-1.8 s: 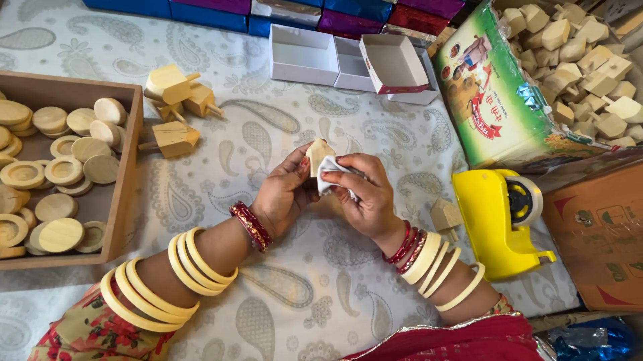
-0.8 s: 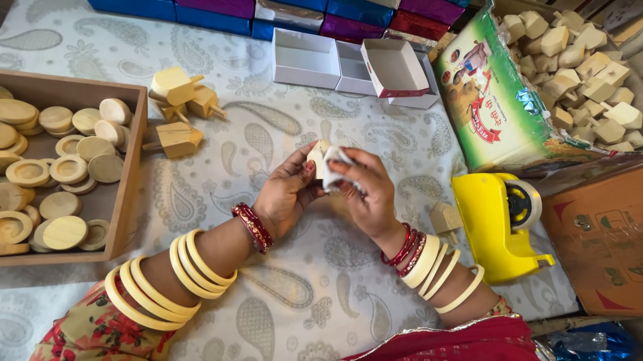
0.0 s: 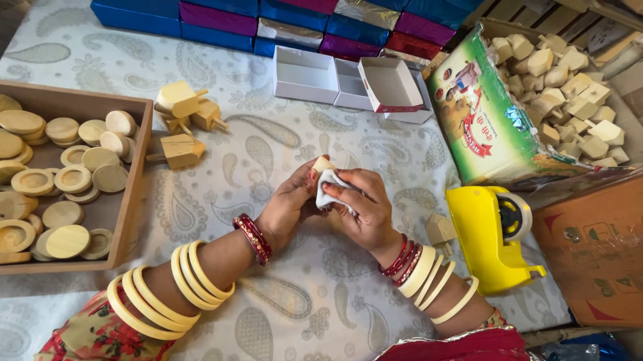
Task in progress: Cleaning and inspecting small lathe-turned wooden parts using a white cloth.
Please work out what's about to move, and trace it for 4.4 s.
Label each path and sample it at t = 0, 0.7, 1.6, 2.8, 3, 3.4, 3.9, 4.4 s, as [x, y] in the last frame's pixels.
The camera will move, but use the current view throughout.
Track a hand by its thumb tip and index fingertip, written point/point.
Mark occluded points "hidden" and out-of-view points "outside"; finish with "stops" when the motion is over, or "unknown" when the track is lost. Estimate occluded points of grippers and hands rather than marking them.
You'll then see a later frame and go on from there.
white cloth: [332, 191] [342, 180] [332, 185] [348, 188] [349, 177] [328, 189] [342, 182] [348, 199]
wooden spinning top: [321, 167] [322, 181] [315, 184] [321, 187] [318, 183] [314, 175] [309, 165] [324, 174]
left hand: [313, 172]/[328, 161] [318, 180]/[329, 168] [325, 199]/[326, 169] [323, 202]/[320, 174] [322, 198]/[312, 172] [316, 205]/[318, 175] [316, 176]/[313, 160] [326, 189]/[318, 159]
right hand: [327, 200]/[326, 186] [351, 192]/[348, 174] [338, 198]/[331, 181] [345, 187]/[340, 179] [350, 179]/[349, 165] [334, 200]/[325, 182] [342, 181]/[354, 154] [338, 189]/[332, 180]

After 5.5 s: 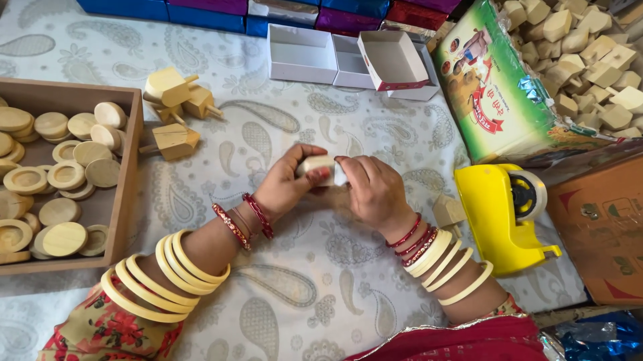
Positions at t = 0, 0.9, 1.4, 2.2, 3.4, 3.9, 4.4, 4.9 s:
white cloth: [341, 174] [348, 166] [350, 176] [320, 183] [579, 129] [452, 192] [380, 154] [321, 189]
wooden spinning top: [318, 168] [323, 166] [321, 171] hidden hidden [178, 125] stops
wooden spinning top: [449, 211] [449, 211] [449, 211] [449, 211] [449, 211] [438, 191] [340, 182] [328, 183]
left hand: [321, 170]/[325, 158] [328, 182]/[324, 147] [315, 186]/[328, 157] [181, 121]/[157, 93] [350, 224]/[359, 220] [352, 222]/[346, 215] [347, 192]/[347, 167] [313, 196]/[325, 156]
right hand: [353, 170]/[343, 159] [343, 176]/[338, 168] [340, 178]/[332, 173] [315, 183]/[313, 188] [553, 128]/[560, 123] [440, 202]/[457, 187] [380, 158]/[376, 144] [330, 199]/[318, 175]

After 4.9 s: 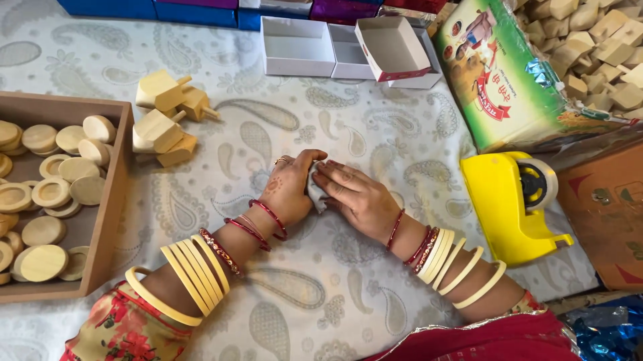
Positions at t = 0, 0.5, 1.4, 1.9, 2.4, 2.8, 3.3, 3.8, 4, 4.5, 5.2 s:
white cloth: [318, 191] [329, 187] [337, 186] [344, 206] [348, 183] [357, 192] [334, 198] [351, 196] [362, 176] [341, 204] [338, 184]
wooden spinning top: [325, 182] [314, 183] [317, 179] [329, 190] [328, 176] [328, 178] [315, 191] [322, 194] [325, 192] [314, 190] hidden
left hand: [310, 196]/[320, 154] [321, 204]/[325, 161] [316, 193]/[323, 166] [308, 195]/[334, 176] [329, 194]/[326, 162] [311, 184]/[329, 168] [327, 208]/[326, 163] [324, 211]/[330, 159] [326, 211]/[331, 162] [324, 209]/[328, 162] [333, 207]/[326, 140]
right hand: [327, 200]/[314, 176] [336, 188]/[324, 173] [343, 187]/[344, 180] [349, 199]/[339, 186] [357, 181]/[354, 172] [357, 185]/[344, 187] [346, 201]/[323, 175] [347, 201]/[330, 186] [353, 183]/[344, 172] [345, 205]/[317, 194] [352, 197]/[339, 192]

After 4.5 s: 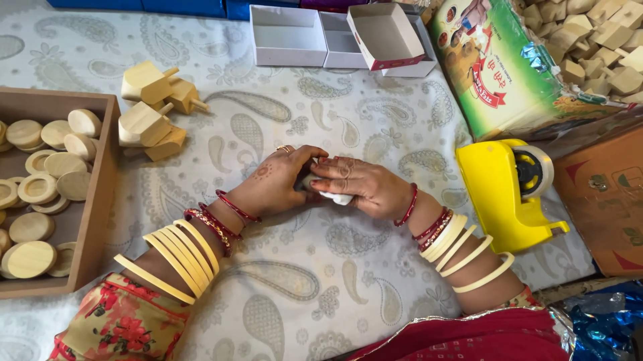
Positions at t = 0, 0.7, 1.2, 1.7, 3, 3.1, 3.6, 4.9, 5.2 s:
white cloth: [338, 196] [334, 176] [327, 169] [346, 171] [330, 172] [326, 171] [320, 173] [319, 169] [321, 175]
wooden spinning top: [310, 183] hidden hidden [327, 177] [311, 169] [308, 168] hidden hidden [308, 175]
left hand: [321, 201]/[324, 153] [329, 199]/[321, 130] [327, 191]/[325, 132] [329, 194]/[330, 140] [317, 175]/[321, 153] [318, 181]/[319, 152] [311, 187]/[315, 135] [317, 181]/[311, 158] [317, 198]/[315, 160]
right hand: [341, 197]/[313, 186] [348, 189]/[334, 184] [341, 190]/[332, 170] [350, 173]/[349, 164] [336, 180]/[333, 170] [337, 180]/[334, 172] [331, 184]/[319, 166] [331, 187]/[320, 167] [332, 188]/[322, 177]

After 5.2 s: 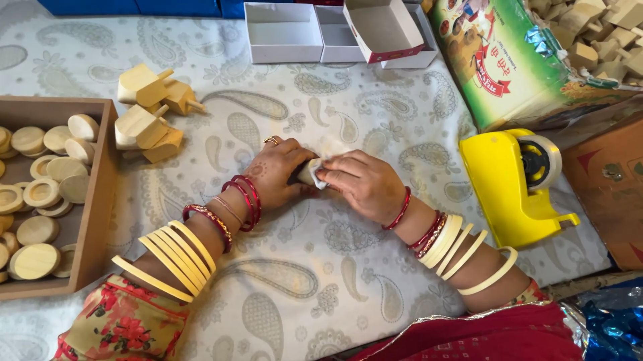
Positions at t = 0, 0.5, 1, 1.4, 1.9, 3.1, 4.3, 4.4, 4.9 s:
white cloth: [318, 172] [314, 171] [340, 167] [317, 168] [345, 159] [319, 175] [346, 166] [344, 157] [323, 186]
wooden spinning top: [306, 172] [312, 171] [318, 170] [316, 168] [314, 167] [300, 169] [334, 173] [331, 170] [308, 155]
left hand: [315, 195]/[313, 157] [311, 185]/[312, 157] [315, 187]/[308, 161] [303, 171]/[311, 145] [308, 182]/[307, 154] [312, 186]/[311, 155] [314, 188]/[329, 179] [318, 189]/[332, 173] [308, 173]/[299, 142]
right hand: [329, 185]/[319, 174] [331, 185]/[315, 168] [352, 164]/[339, 162] [328, 184]/[309, 162] [353, 161]/[337, 153] [327, 190]/[320, 169] [344, 158]/[336, 157] [341, 163]/[335, 159] [324, 191]/[325, 185]

